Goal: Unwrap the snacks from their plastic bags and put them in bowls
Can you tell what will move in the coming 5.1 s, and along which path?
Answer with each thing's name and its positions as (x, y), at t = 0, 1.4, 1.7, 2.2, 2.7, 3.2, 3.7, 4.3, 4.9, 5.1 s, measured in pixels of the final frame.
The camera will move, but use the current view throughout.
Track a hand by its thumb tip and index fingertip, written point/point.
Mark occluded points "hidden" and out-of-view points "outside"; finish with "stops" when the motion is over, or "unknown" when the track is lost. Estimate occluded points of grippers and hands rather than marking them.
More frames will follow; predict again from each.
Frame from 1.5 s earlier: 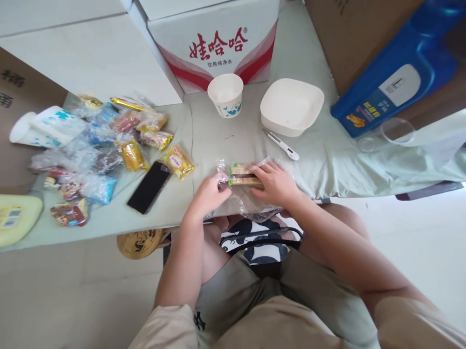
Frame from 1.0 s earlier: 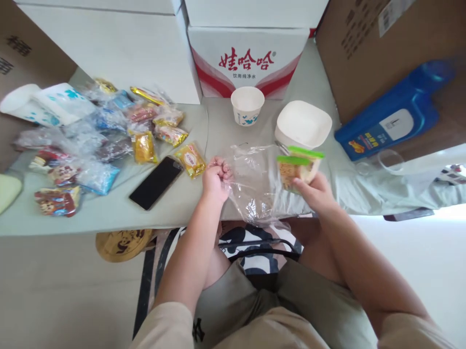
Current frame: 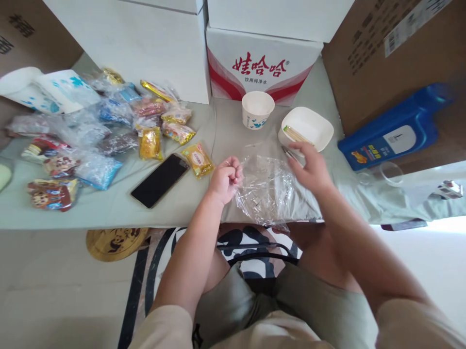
clear plastic bag: (265, 189) (275, 170) (279, 189) (266, 205) (284, 188) (280, 180) (274, 183) (275, 176) (274, 183) (278, 181)
left hand: (236, 180)/(233, 169) (235, 161)/(232, 160) (230, 158)/(233, 173) (237, 177)/(242, 166) (240, 150)/(250, 153) (268, 177)/(268, 175) (274, 181)/(264, 165) (269, 177)/(266, 169) (267, 170)/(260, 174) (269, 182)/(261, 173)
right hand: (288, 156)/(287, 142) (323, 165)/(317, 166) (339, 157)/(319, 179) (320, 167)/(300, 171) (286, 183)/(282, 186) (294, 176)/(290, 178) (282, 182)/(286, 159) (286, 176)/(284, 173) (283, 182)/(282, 180) (296, 170)/(286, 165)

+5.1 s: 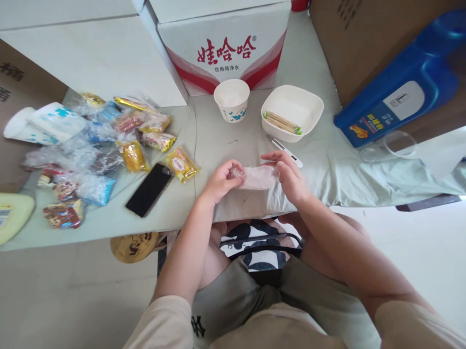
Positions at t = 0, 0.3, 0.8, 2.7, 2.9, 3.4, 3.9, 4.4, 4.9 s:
yellow snack packet with red logo: (181, 165) (181, 165) (181, 165) (181, 165) (181, 165) (180, 175) (219, 136) (206, 156) (205, 150)
clear plastic bag: (181, 165) (181, 165) (181, 165) (181, 165) (181, 165) (180, 175) (218, 135) (204, 153) (211, 153)
left hand: (247, 180)/(240, 171) (243, 174)/(238, 167) (260, 181)/(258, 170) unknown
right hand: (273, 163)/(265, 158) (256, 179)/(255, 170) (255, 179)/(251, 169) (169, 185)/(154, 189) (168, 187)/(152, 189) (201, 185)/(187, 169) (224, 144)/(212, 134) (254, 165)/(252, 153) (287, 164)/(291, 160)

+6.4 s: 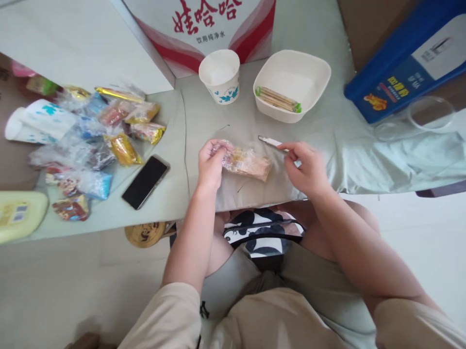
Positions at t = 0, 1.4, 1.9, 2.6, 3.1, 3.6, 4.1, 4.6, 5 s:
yellow snack packet with red logo: (246, 162) (249, 152) (246, 176) (241, 178) (253, 152) (267, 123) (282, 92) stops
clear plastic bag: (244, 160) (245, 153) (236, 186) (244, 184) (241, 169) (242, 169) (240, 178) (247, 162) (249, 149)
left hand: (228, 148)/(223, 146) (223, 153)/(222, 155) (224, 159)/(217, 153) (235, 152)/(235, 156) (220, 142)/(224, 146) (220, 139)/(223, 145) (232, 151)/(233, 158) (210, 130)/(223, 138) (212, 143)/(203, 134)
right hand: (288, 158)/(277, 152) (279, 159)/(272, 162) (267, 172)/(261, 170) (253, 184)/(238, 164) unknown

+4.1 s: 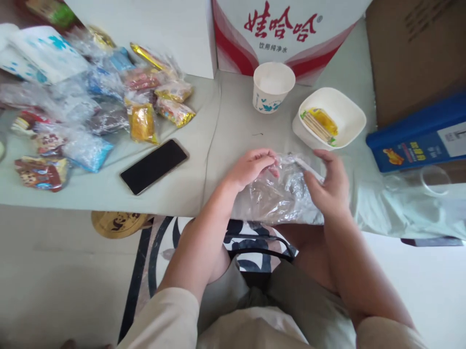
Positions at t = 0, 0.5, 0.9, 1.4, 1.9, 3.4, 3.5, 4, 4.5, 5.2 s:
clear plastic bag: (280, 189) (282, 175) (292, 163) (273, 172) (278, 169) (275, 237) (282, 242) (275, 197) (272, 176) (271, 172)
left hand: (276, 160)/(274, 167) (259, 133)/(262, 144) (254, 146)/(245, 133) (227, 130)/(223, 138) (245, 158)/(243, 142) (256, 147)/(242, 160) (262, 154)/(247, 164) (224, 127)/(257, 140) (266, 164)/(265, 162) (266, 162)/(261, 157)
right hand: (302, 172)/(311, 151) (315, 161)/(315, 165) (363, 159)/(325, 153) (318, 160)/(325, 146) (313, 166)/(317, 155) (294, 207)/(267, 204) (289, 192)/(265, 190) (276, 191)/(276, 196) (286, 171)/(277, 170) (288, 172)/(279, 164)

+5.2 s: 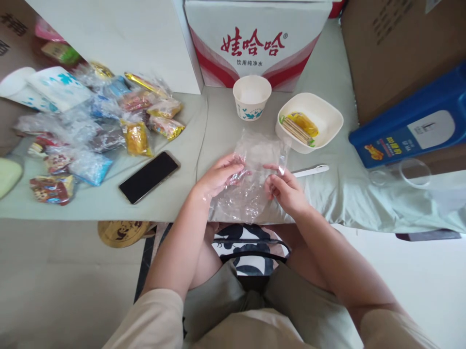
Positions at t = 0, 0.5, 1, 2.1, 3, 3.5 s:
clear plastic bag: (253, 176) (249, 190) (252, 178) (250, 187) (258, 166) (266, 174)
left hand: (246, 167)/(243, 163) (249, 166)/(246, 168) (244, 166)/(240, 167) (240, 156)/(237, 175) (252, 164)/(248, 162) (247, 161)/(245, 165)
right hand: (267, 175)/(261, 168) (267, 176)/(261, 171) (268, 177)/(267, 180) (267, 182)/(268, 168) (270, 171)/(269, 167) (293, 164)/(291, 171)

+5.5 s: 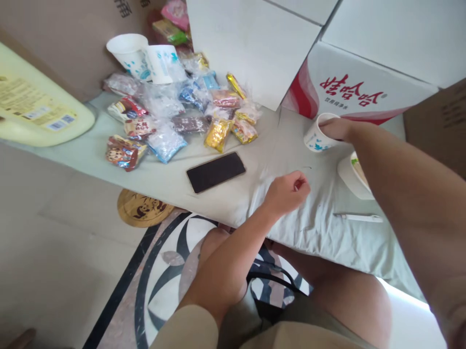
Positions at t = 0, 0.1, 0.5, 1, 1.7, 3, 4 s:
white utility knife: (360, 217) (360, 217) (360, 217) (360, 217) (342, 210) (350, 199) (332, 202)
golden snack in clear bag: (218, 133) (218, 133) (218, 133) (248, 136) (323, 173) (341, 188) (326, 177)
left hand: (306, 186)/(305, 190) (305, 185)/(304, 189) (310, 195)/(310, 198) (312, 198)/(314, 192) (332, 178)/(325, 169) (357, 202)/(341, 180) (340, 188)/(324, 177)

